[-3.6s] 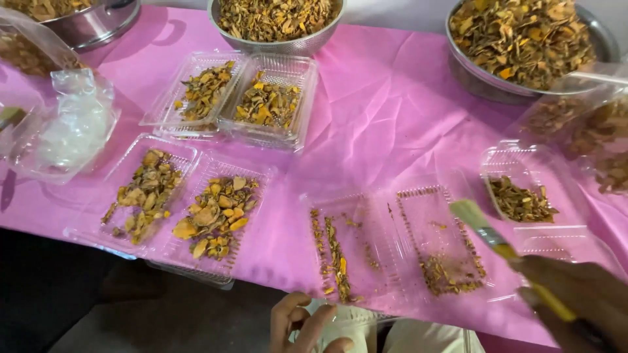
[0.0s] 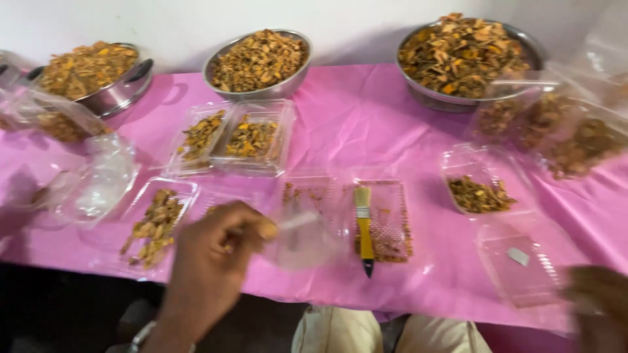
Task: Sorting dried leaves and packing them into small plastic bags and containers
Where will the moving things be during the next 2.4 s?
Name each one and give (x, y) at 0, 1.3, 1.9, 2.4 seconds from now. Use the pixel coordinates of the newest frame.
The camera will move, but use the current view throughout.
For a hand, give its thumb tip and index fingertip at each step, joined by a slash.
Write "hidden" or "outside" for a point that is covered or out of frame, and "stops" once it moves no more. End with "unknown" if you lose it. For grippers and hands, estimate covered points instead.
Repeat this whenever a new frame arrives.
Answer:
small clear zip bag: (302, 238) (399, 326) (393, 329) (393, 329)
left hand: (258, 230)/(266, 232) (395, 309)/(394, 306) (395, 303)/(383, 318) (392, 305)/(382, 318)

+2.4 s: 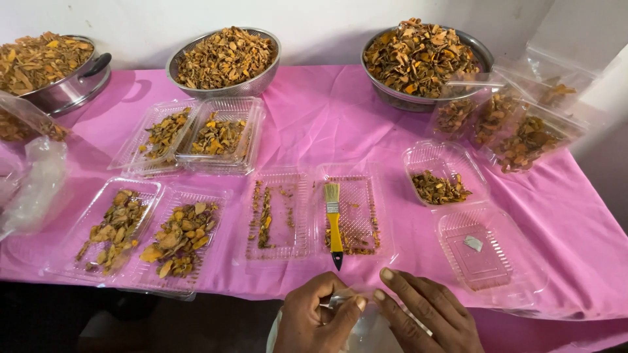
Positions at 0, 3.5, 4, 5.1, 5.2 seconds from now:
small clear zip bag: (363, 319) (410, 319) (404, 314) (403, 289) (415, 278)
left hand: (362, 296)/(353, 310) (393, 343)/(394, 272) (393, 332)/(382, 278) (408, 299)/(392, 259) (421, 289)/(407, 249)
right hand: (386, 307)/(378, 292) outside/(425, 311) (407, 333)/(397, 312) (406, 328)/(394, 290) (404, 313)/(399, 270)

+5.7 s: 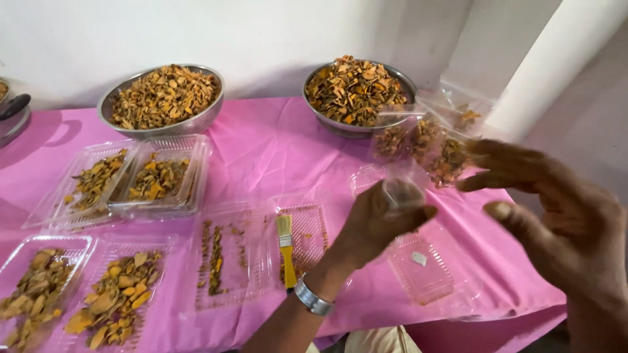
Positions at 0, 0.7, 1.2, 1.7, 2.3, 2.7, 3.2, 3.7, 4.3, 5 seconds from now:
small clear zip bag: (402, 193) (420, 188) (405, 188) (402, 159) (359, 160) (377, 155) (373, 147) (354, 153) (344, 150) (342, 154)
small clear clamshell container with label: (410, 240) (410, 240) (410, 240) (410, 240) (410, 240) (410, 240) (410, 240) (397, 229) (378, 243) (378, 243)
left hand: (435, 212)/(412, 216) (451, 207)/(420, 148) (441, 203)/(439, 183) (424, 174)/(412, 146) (384, 180)/(386, 167) (394, 182)/(399, 143) (390, 166)/(388, 145) (373, 168)/(362, 140) (355, 165)/(351, 144) (355, 170)/(352, 154)
right hand: (475, 218)/(470, 167) (319, 326)/(319, 269) (366, 307)/(346, 267) (447, 283)/(452, 242) (333, 294)/(333, 279) (335, 287)/(339, 272) (391, 263)/(393, 233) (422, 218)/(421, 199) (419, 218)/(422, 194) (366, 225)/(352, 208)

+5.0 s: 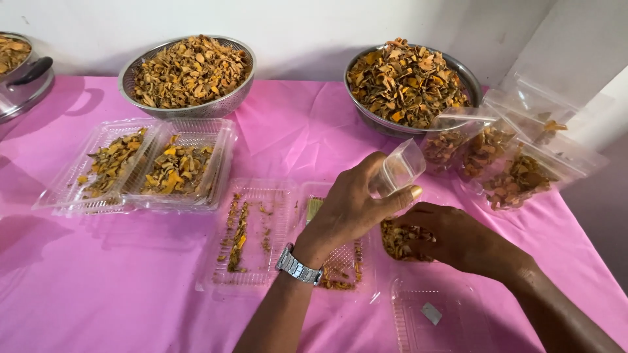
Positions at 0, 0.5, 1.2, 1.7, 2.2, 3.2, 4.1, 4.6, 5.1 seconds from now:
small clear zip bag: (398, 170) (398, 176) (395, 176) (402, 182) (406, 188) (411, 191) (399, 171) (403, 179) (405, 183)
bunch of dried leaf pieces: (404, 240) (406, 233) (420, 211) (458, 153) (422, 176) hidden (419, 223) (457, 154) (438, 155)
left hand: (417, 195)/(408, 168) (413, 200)/(405, 176) (408, 203)/(393, 170) (416, 209)/(406, 186) (422, 216)/(407, 195) (425, 222)/(400, 213) (414, 201)/(405, 166) (424, 205)/(407, 198) (423, 210)/(409, 194)
right hand: (406, 246)/(391, 222) (415, 230)/(404, 217) (430, 216)/(428, 193) (473, 165)/(467, 133) (441, 175)/(419, 149) (447, 165)/(429, 146) (415, 232)/(409, 215) (446, 162)/(440, 141) (419, 165)/(411, 147)

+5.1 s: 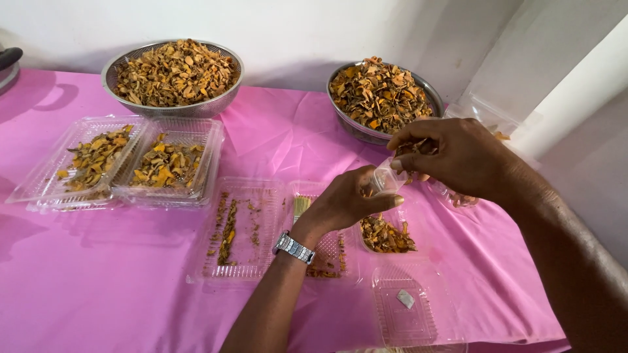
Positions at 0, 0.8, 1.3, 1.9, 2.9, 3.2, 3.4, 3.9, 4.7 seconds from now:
small clear zip bag: (386, 178) (387, 178) (392, 183) (384, 170) (378, 165) (382, 168) (386, 173) (385, 180) (390, 184)
bunch of dried leaf pieces: (417, 149) (400, 163) hidden hidden (399, 205) (429, 162) (429, 138) (404, 163) (397, 179)
left hand: (402, 200)/(388, 189) (405, 199)/(387, 197) (408, 207)/(388, 202) (401, 196)/(389, 192) (397, 190)/(380, 155) (397, 190)/(384, 185) (402, 195)/(389, 188) (402, 199)/(395, 180) (401, 210)/(384, 199)
right hand: (398, 161)/(390, 148) (406, 164)/(395, 156) (402, 170)/(390, 155) (418, 172)/(410, 159) (394, 213)/(389, 202) (426, 169)/(419, 153) (430, 145)/(419, 129) (406, 170)/(397, 151) (404, 178)/(394, 157)

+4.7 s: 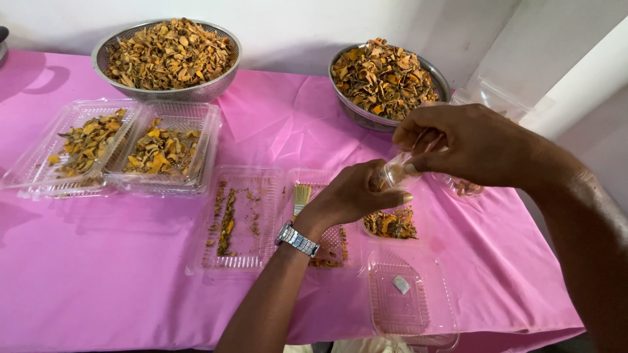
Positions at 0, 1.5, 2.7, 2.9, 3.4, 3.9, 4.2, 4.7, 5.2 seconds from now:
small clear zip bag: (394, 173) (381, 149) (389, 169) (389, 169) (390, 157) (390, 157) (391, 156) (394, 163) (396, 168)
bunch of dried leaf pieces: (402, 167) (391, 205) (416, 151) (417, 150) (404, 196) (395, 225) (402, 212) (429, 153) (421, 143)
left hand: (407, 199)/(388, 188) (402, 174)/(385, 168) (411, 190)/(398, 184) (410, 191)/(395, 186) (413, 179)/(401, 167) (413, 178)/(400, 158) (412, 177)/(398, 164) (410, 186)/(398, 181) (410, 191)/(390, 189)
right hand: (410, 166)/(400, 144) (384, 217)/(374, 198) (411, 161)/(400, 145) (409, 164)/(399, 147) (415, 205)/(411, 186) (398, 243)/(390, 223) (401, 221)/(396, 209) (433, 166)/(426, 154) (432, 153)/(423, 134)

